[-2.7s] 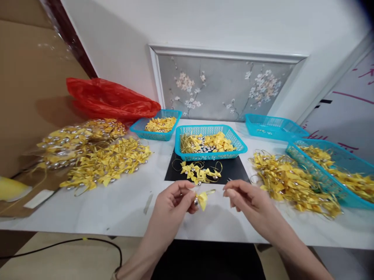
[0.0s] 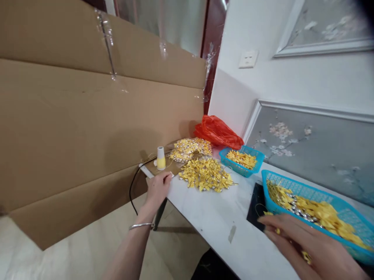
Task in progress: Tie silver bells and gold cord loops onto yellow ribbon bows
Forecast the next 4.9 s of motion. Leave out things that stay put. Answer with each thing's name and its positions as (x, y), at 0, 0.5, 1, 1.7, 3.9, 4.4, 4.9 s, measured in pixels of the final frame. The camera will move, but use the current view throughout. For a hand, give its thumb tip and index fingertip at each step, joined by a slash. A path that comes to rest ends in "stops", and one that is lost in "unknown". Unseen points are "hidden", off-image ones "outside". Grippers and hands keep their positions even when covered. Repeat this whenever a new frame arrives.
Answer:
left hand: (174, 176)/(172, 170) (180, 188)/(181, 187) (177, 188)/(182, 189) (177, 188)/(182, 190) unknown

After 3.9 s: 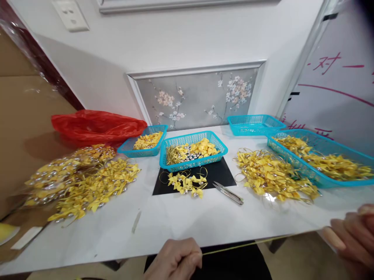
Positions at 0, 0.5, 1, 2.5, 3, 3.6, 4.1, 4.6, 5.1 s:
yellow ribbon bow with silver bell and gold loop: (198, 191) (198, 191) (202, 193) (210, 236) (210, 240) (209, 248) (205, 249) (205, 252) (207, 254)

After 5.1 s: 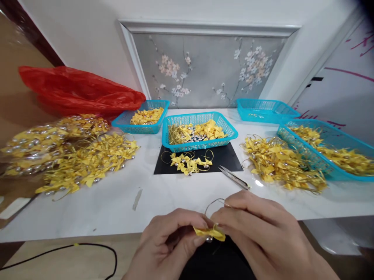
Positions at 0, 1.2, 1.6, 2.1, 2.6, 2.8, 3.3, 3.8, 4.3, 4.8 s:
yellow ribbon bow with silver bell and gold loop: (210, 233) (206, 227) (205, 228) (199, 225) (195, 225) (195, 227) (199, 231) (200, 234) stops
metal thread snips: (235, 178) (235, 178) (235, 178) (235, 178) (230, 174) (242, 192) (234, 230) (224, 231) (220, 233) (219, 233)
left hand: (204, 231)/(209, 231) (191, 236)/(210, 240) (189, 238)/(207, 244) (182, 234)/(201, 239) (178, 235)/(193, 237) (178, 236)/(193, 238) (177, 239)/(196, 244) (179, 241)/(200, 248) (179, 240)/(197, 248) (185, 239)/(199, 248)
right hand: (229, 218)/(214, 228) (217, 230)/(214, 240) (224, 238)/(220, 247) (249, 182)/(243, 178) (234, 177)/(233, 181) (241, 195)/(243, 207) (239, 230)/(226, 211) (230, 224)/(222, 214) (227, 225)/(221, 217) (225, 226)/(219, 218)

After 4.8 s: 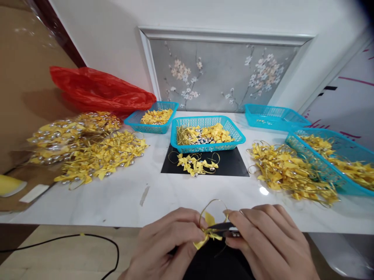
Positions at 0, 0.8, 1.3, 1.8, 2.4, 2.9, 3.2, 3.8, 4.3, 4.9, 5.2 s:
yellow ribbon bow with silver bell and gold loop: (206, 232) (205, 230) (208, 224) (211, 230) (206, 224) (203, 213) (202, 210) (213, 216) (214, 220) (213, 222) (215, 224)
metal thread snips: (228, 229) (226, 227) (251, 236) (258, 258) (295, 261) (242, 181) (239, 176) (240, 179) stops
left hand: (192, 235)/(208, 243) (198, 231)/(204, 229) (192, 232)/(209, 237) (198, 241)/(214, 248) (190, 232)/(207, 236) (198, 208)/(199, 214) (200, 203)/(198, 210) (209, 214)/(207, 204) (205, 215)/(212, 215) (216, 233)/(216, 222) (209, 217)/(212, 222)
right hand: (232, 225)/(227, 217) (231, 222)/(224, 217) (223, 230)/(218, 230) (226, 232)/(221, 245) (253, 250)/(265, 270) (244, 184)/(244, 176) (246, 178)/(245, 172) (225, 214)/(222, 228) (220, 212)/(224, 237) (220, 214)/(221, 239) (221, 214)/(218, 239)

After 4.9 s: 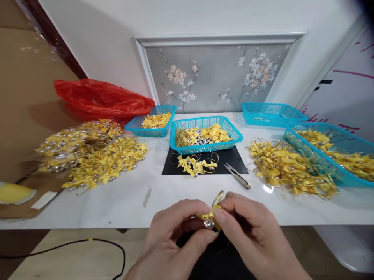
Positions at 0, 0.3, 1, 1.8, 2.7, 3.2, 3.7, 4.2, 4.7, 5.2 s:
yellow ribbon bow with silver bell and gold loop: (210, 217) (211, 219) (211, 218) (208, 207) (202, 201) (207, 208) (209, 213) stops
left hand: (214, 228)/(212, 216) (206, 212)/(209, 217) (214, 229)/(205, 220) (204, 203)/(202, 208) (200, 200)/(196, 201) (203, 205)/(200, 215) (204, 211)/(202, 215) (205, 212)/(202, 211) (206, 215)/(202, 211) (206, 212)/(205, 216)
right hand: (216, 210)/(218, 232) (217, 209)/(215, 233) (231, 209)/(222, 220) (226, 213)/(213, 211) (222, 208)/(212, 216) (223, 205)/(213, 212) (218, 209)/(210, 217) (220, 213)/(207, 219) (220, 213)/(206, 218) (220, 215)/(206, 221)

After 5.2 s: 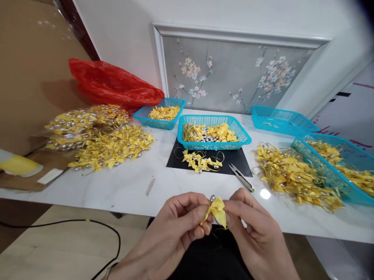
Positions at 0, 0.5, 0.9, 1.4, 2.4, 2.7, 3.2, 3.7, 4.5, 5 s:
yellow ribbon bow with silver bell and gold loop: (217, 209) (217, 211) (216, 211) (216, 212) (218, 216) (219, 214) (220, 216) (222, 217) (225, 221) (219, 223)
left hand: (214, 206)/(212, 210) (214, 208)/(212, 212) (215, 207)/(214, 213) (216, 208)/(215, 217) (216, 215)/(215, 214) (215, 214)/(214, 214) (223, 215)/(221, 207) (218, 209)/(220, 210) (224, 232)/(222, 225) (220, 230)/(230, 230)
right hand: (226, 211)/(212, 215) (224, 211)/(212, 214) (226, 213)/(211, 213) (225, 214)/(211, 216) (222, 208)/(216, 219) (225, 207)/(214, 216) (229, 211)/(217, 220) (231, 211)/(217, 218) (236, 212)/(225, 223) (232, 216)/(222, 226)

